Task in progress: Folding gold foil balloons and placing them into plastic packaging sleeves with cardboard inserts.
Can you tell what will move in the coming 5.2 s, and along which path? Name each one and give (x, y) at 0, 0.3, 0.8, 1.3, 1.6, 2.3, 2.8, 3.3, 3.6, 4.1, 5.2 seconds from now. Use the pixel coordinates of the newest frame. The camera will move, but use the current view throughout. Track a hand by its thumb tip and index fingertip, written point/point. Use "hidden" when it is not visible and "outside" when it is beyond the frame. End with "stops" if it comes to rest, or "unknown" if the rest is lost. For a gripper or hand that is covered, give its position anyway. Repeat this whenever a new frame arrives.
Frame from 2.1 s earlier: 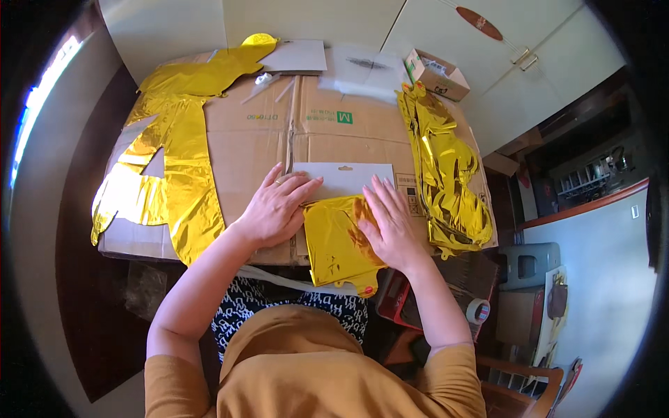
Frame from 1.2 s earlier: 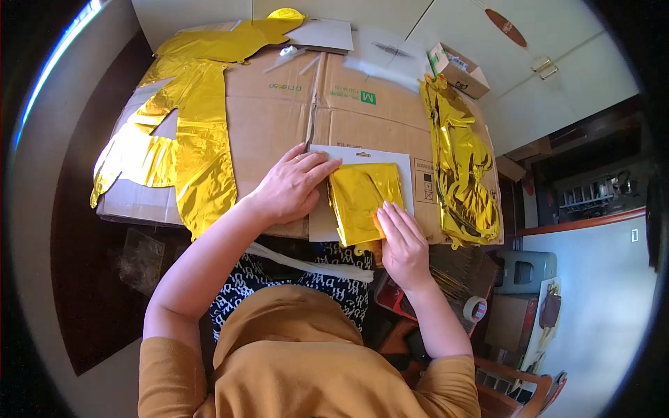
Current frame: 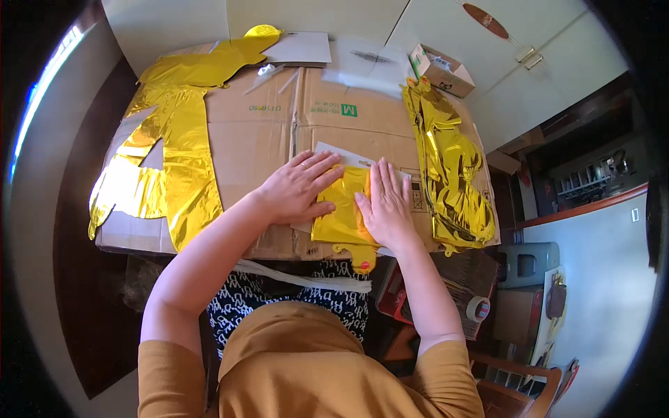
folded gold foil balloon: (344, 207) (347, 208) (344, 212) (351, 212) (351, 211) (351, 211) (350, 206) (354, 203) (354, 203) (351, 198) (355, 194)
white cardboard insert with hang slot: (349, 199) (350, 200) (344, 211) stops
left hand: (334, 208)/(343, 167) (334, 212)/(339, 161) (328, 221)/(336, 179) (324, 223)/(333, 181) (325, 222)/(331, 181) (329, 228)/(335, 182) (321, 245)/(332, 201) (309, 201)/(323, 186) (309, 199)/(322, 185) (313, 200)/(325, 184) (318, 209)/(332, 192)
right hand: (357, 195)/(378, 164) (361, 198)/(385, 168) (357, 195)/(376, 163) (374, 204)/(382, 172) (393, 250)/(392, 230) (389, 225)/(389, 202) (383, 232)/(375, 216) (382, 271)/(385, 251) (375, 247)/(379, 242) (353, 225)/(360, 223) (386, 215)/(386, 201)

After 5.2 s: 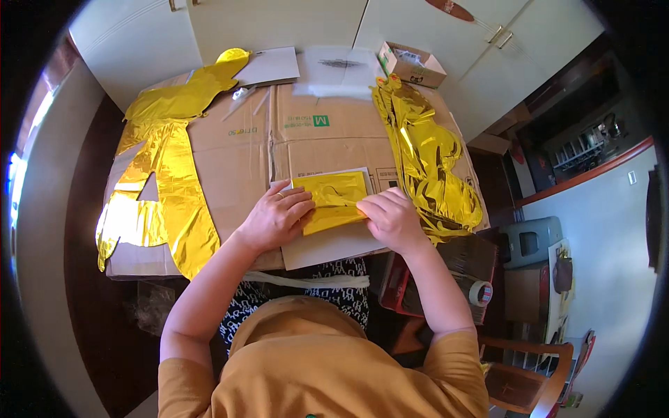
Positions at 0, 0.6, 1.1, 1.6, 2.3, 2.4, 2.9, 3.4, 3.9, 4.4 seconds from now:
folded gold foil balloon: (332, 202) (333, 209) (333, 215) (325, 226) (320, 221) stops
left hand: (302, 219)/(312, 203) (296, 223)/(312, 205) (294, 230)/(311, 206) unknown
right hand: (365, 217)/(362, 204) (363, 218)/(361, 210) (376, 242)/(363, 205) (331, 223)/(350, 185) (330, 216)/(348, 177) unknown

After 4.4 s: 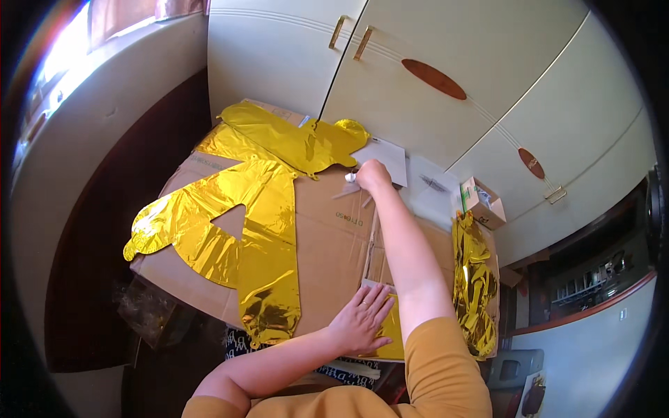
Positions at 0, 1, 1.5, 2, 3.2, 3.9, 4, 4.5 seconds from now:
folded gold foil balloon: (385, 325) (385, 325) (385, 325) (405, 313) (393, 322) (399, 322) stops
clear plastic sleeve with warning text: hidden hidden hidden hidden hidden hidden (446, 197) (431, 189)
small white ribbon roll: (351, 178) (411, 328) (411, 323) (447, 324) hidden hidden hidden hidden
left hand: (393, 338)/(393, 297) (383, 342)/(398, 305) (365, 347)/(380, 342) (374, 308)/(389, 301) (359, 328)/(391, 294) (381, 345)/(389, 299) (379, 346)/(386, 299) (387, 349)/(395, 305)
right hand: (360, 176)/(367, 174) (414, 329)/(418, 326) (411, 323)/(416, 323) (445, 325)/(446, 323) (398, 309)/(412, 285) (401, 308)/(420, 283) (422, 275)/(426, 260) (431, 198)/(439, 202)

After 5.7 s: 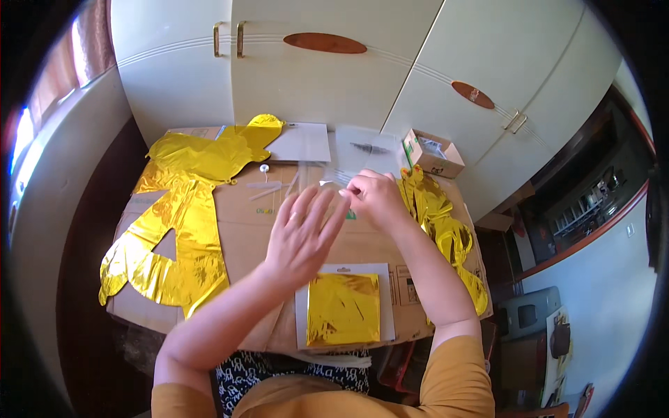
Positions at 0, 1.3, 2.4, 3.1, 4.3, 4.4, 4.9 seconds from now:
folded gold foil balloon: (343, 308) (343, 331) (342, 340) (306, 399) (327, 354) (327, 355) (328, 336)
white cardboard insert with hang slot: (344, 305) (341, 325) (336, 333) (309, 393) (327, 361) (327, 362) (327, 341)
clear plastic sleeve with warning text: (340, 188) (317, 249) (324, 300) (310, 389) (327, 360) (327, 361) (327, 343)
left hand: (327, 236)/(346, 202) (291, 273)/(290, 270) (282, 318)/(278, 294) (274, 398)/(279, 379) (292, 397)/(269, 346) (294, 403)/(274, 348) (296, 386)/(281, 345)
right hand: (349, 190)/(355, 193) (358, 353)/(354, 343) (355, 361)/(348, 352) (363, 370)/(351, 359) (357, 406)/(356, 367) (360, 406)/(355, 368) (361, 378)/(357, 368)

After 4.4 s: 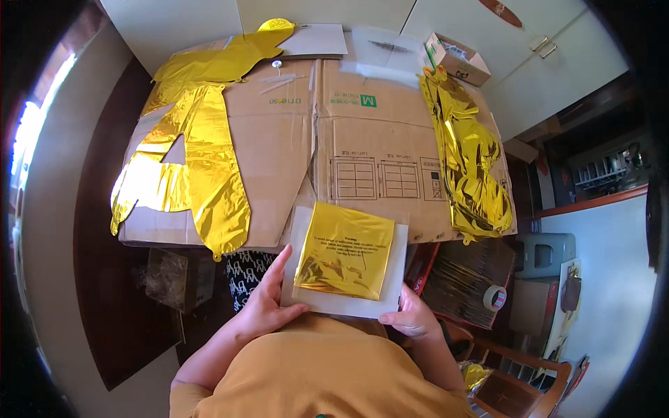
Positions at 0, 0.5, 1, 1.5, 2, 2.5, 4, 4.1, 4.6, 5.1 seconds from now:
folded gold foil balloon: (345, 252) (347, 232) (344, 230) (351, 204) (348, 192) stops
white cardboard insert with hang slot: (345, 261) (346, 240) (343, 231) (351, 205) (347, 193) stops
clear plastic sleeve with warning text: (345, 259) (346, 240) (343, 232) (351, 207) (347, 195) stops
left hand: (308, 309)/(288, 245) (311, 290)/(296, 243) (308, 280)/(290, 234) (313, 258)/(308, 210) (338, 246)/(358, 221) (343, 251)/(360, 222) (339, 243)/(337, 230) (341, 243)/(339, 229) (344, 239)/(346, 227) (369, 237)/(381, 230)
right hand: (377, 316)/(374, 272) (380, 283)/(376, 272) (378, 278)/(374, 273) (394, 255)/(409, 246) (388, 241)/(393, 223) (312, 87)/(320, 85) (396, 242)/(399, 218) (397, 237)/(398, 217) (391, 236)/(396, 219) (403, 248)/(407, 235)

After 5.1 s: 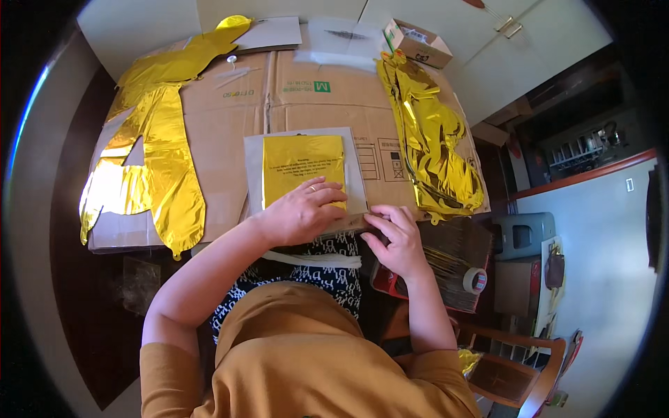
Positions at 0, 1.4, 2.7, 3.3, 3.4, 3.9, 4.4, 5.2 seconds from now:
folded gold foil balloon: (304, 173) (304, 173) (304, 173) (304, 173) (304, 173) (303, 184) (307, 184) (355, 288)
white cardboard insert with hang slot: (304, 173) (304, 173) (304, 173) (304, 173) (304, 173) (304, 186) (306, 186) (353, 285)
clear plastic sleeve with warning text: (304, 177) (304, 177) (304, 177) (304, 177) (304, 177) (304, 186) (306, 186) (353, 285)
left hand: (329, 224)/(342, 215) (324, 224)/(342, 217) (232, 264)/(231, 260) (189, 316)/(172, 299) (223, 312)/(198, 305) (263, 242)/(262, 232) (270, 235)/(280, 209) (294, 312)/(313, 303)
right hand: (368, 234)/(370, 218) (371, 237)/(376, 230) (352, 214)/(358, 209) (351, 225)/(356, 215) (353, 246)/(352, 213) (352, 231)/(353, 219) (358, 216)/(377, 196) (381, 247)/(379, 231)

